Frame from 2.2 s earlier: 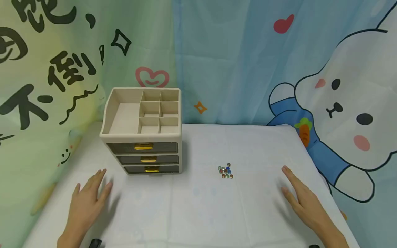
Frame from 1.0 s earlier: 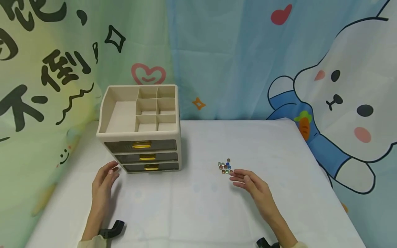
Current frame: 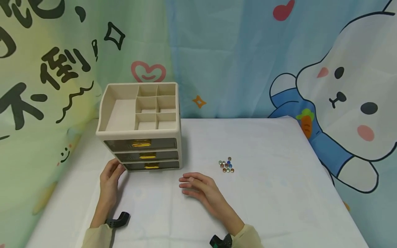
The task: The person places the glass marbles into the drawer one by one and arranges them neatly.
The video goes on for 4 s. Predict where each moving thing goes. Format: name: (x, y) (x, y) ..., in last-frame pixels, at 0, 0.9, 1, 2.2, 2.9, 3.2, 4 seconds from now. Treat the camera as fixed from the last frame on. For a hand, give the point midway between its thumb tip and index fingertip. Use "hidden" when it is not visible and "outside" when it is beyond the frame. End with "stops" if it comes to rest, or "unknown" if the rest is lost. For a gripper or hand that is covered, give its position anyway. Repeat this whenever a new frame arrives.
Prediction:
clear plastic drawer with gold handle: (152, 165) (152, 165) (152, 165) (152, 167) (149, 175) (149, 177) (148, 181)
right hand: (191, 176) (167, 170) (166, 169) (158, 168) (156, 181) (155, 187) (152, 197)

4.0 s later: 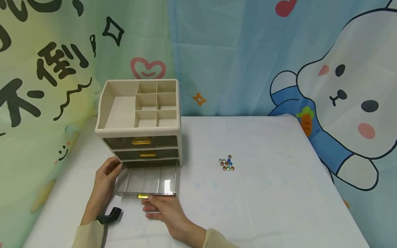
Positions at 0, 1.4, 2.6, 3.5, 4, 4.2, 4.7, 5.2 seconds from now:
right hand: (152, 196) (156, 198) (183, 204) (223, 161) (232, 155) stops

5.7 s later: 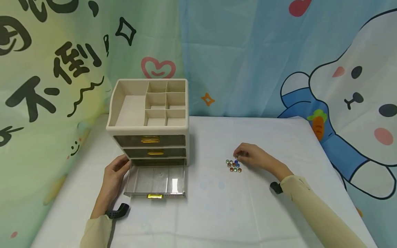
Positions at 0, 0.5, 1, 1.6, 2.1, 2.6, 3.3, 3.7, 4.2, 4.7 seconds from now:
amber glass marble: (236, 156) (228, 153) (215, 159) (195, 166) (184, 170) (174, 175) (164, 179) (162, 184) (162, 186) (159, 190)
right hand: (239, 156) (232, 153) (219, 159) (201, 167) (190, 171) (180, 176) (169, 179) (169, 184) (169, 187) (166, 189)

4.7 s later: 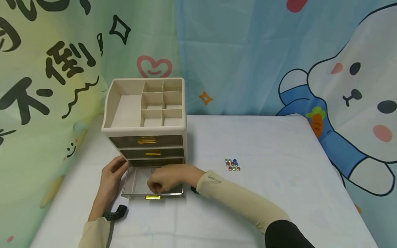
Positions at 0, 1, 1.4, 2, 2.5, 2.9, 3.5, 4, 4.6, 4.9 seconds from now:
right hand: (164, 190) (160, 189) (160, 188) (176, 180) (197, 174) (214, 164) (231, 161) (245, 160) (243, 163) (243, 166)

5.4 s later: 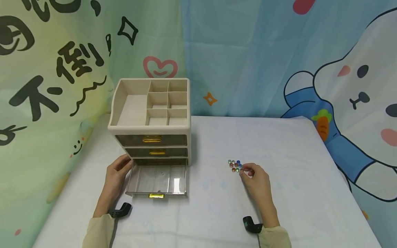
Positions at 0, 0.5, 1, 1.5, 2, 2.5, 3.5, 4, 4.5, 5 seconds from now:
amber glass marble: (242, 170) (242, 170) (242, 170) (239, 167) (230, 161) (217, 159) (196, 161) (183, 168) (173, 174) (165, 175)
right hand: (246, 168) (246, 169) (246, 169) (243, 165) (234, 161) (221, 160) (200, 162) (189, 169) (177, 174) (171, 175)

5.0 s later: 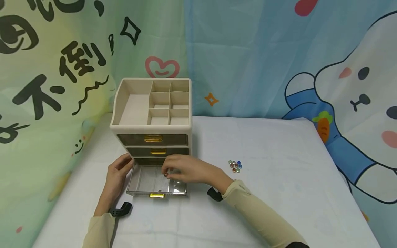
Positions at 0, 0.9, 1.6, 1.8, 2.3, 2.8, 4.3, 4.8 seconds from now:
amber glass marble: (166, 174) (165, 183) (167, 189) stops
right hand: (171, 175) (171, 183) (173, 188) (173, 189) (173, 189) (172, 182) (214, 169) (228, 165)

